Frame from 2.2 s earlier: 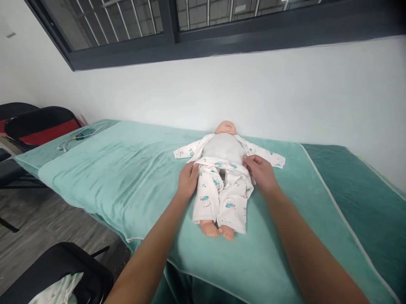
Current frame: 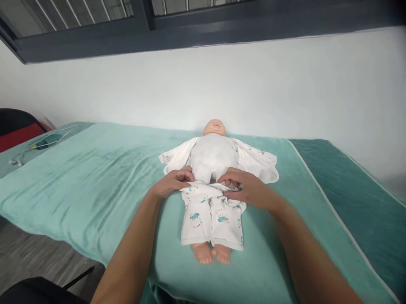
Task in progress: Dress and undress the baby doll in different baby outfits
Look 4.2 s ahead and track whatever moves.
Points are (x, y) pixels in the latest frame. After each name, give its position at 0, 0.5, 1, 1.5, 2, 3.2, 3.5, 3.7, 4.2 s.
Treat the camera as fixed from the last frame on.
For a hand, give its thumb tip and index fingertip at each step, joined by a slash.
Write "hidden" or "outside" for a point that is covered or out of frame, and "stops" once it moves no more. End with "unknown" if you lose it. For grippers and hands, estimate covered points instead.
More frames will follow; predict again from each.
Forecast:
white printed baby pants: (213, 213) (211, 206) (211, 210) (213, 208) (215, 199) stops
left hand: (192, 187)/(192, 186) (192, 172)/(188, 173) (201, 177)/(204, 180) (197, 173)/(197, 174) (189, 158)/(188, 156) (198, 162)/(203, 163) (199, 164)/(203, 160) (198, 163)/(203, 159) (197, 175)/(202, 163)
right hand: (223, 194)/(221, 189) (221, 180)/(218, 174) (209, 183)/(209, 182) (235, 176)/(236, 178) (243, 161)/(244, 160) (233, 174)/(234, 166) (233, 169)/(234, 164) (233, 166)/(235, 163) (232, 169)/(237, 173)

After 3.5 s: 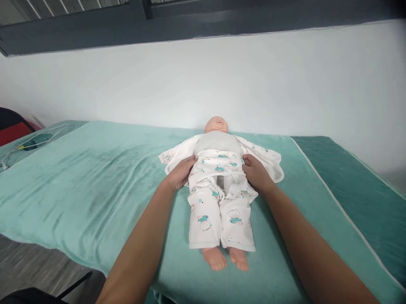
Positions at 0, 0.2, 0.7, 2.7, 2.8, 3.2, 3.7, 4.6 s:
left hand: (203, 162)/(207, 158) (203, 161)/(207, 157) (202, 174)/(206, 161) unknown
right hand: (239, 167)/(239, 162) (239, 164)/(241, 161) (238, 167)/(243, 171) (232, 183)/(225, 180) (232, 182)/(226, 180) (241, 167)/(242, 164) (240, 161)/(239, 158) (234, 153)/(235, 157)

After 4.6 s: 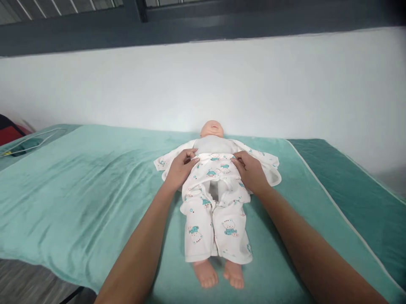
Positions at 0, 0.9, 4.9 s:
left hand: (198, 158)/(195, 160) (197, 140)/(195, 146) unknown
right hand: (232, 158)/(233, 162) (223, 142)/(228, 148) (228, 162)/(232, 167)

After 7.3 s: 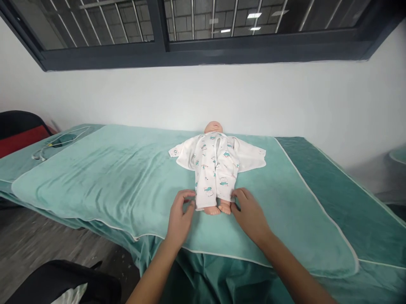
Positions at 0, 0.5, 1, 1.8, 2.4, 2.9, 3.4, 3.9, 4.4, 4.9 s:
white printed baby shirt: (216, 151) (216, 151) (216, 151) (216, 151) (216, 156) (216, 156) (215, 161) (214, 162) stops
white printed baby pants: (216, 171) (215, 175) (216, 171) (215, 178) stops
left hand: (192, 203)/(195, 196) (194, 177)/(199, 170) (209, 172)/(210, 168) (193, 176)/(196, 180) (179, 162)/(176, 163) (187, 150)/(184, 157) (201, 137)/(203, 138) (216, 133)/(215, 135) stops
right hand: (235, 202)/(231, 199) (239, 191)/(238, 193) (229, 170)/(225, 166) unknown

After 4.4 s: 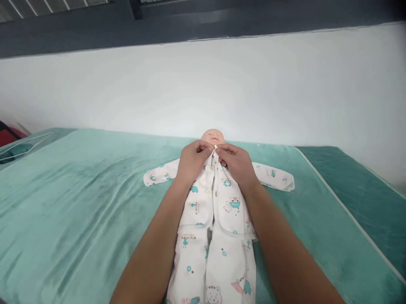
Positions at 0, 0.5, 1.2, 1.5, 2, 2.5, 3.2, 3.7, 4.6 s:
left hand: (212, 148)/(212, 150) (215, 152)/(212, 154) (212, 158)/(211, 148) (211, 157)/(212, 159) (215, 171)/(210, 174) (213, 173)/(207, 175) (212, 166)/(208, 168) (211, 166)/(208, 168) (211, 170)/(207, 167)
right hand: (217, 150)/(215, 151) (213, 158)/(215, 154) (211, 163)/(211, 150) (210, 171)/(222, 172) (218, 175)/(227, 179) (211, 166)/(218, 173) (208, 162)/(216, 172) (209, 159)/(214, 168) (212, 171)/(210, 169)

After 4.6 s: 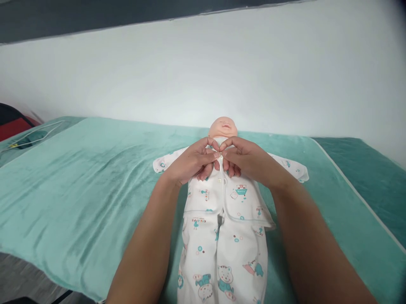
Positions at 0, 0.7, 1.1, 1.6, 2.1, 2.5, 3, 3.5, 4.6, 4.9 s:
left hand: (223, 155)/(219, 153) (217, 164)/(215, 157) (218, 160)/(219, 156) (221, 161)/(218, 161) (220, 161)/(220, 163) (222, 159)/(220, 163) (221, 165)/(220, 163) (218, 165)/(205, 167) (229, 179)/(222, 178) (228, 176)/(220, 176)
right hand: (223, 157)/(221, 155) (224, 161)/(222, 154) (224, 160)/(224, 152) (229, 159)/(229, 157) (228, 163)/(231, 168) (230, 163)/(230, 166) (229, 164)/(228, 165) (227, 161)/(228, 164) (232, 169)/(242, 185) (223, 168)/(229, 186)

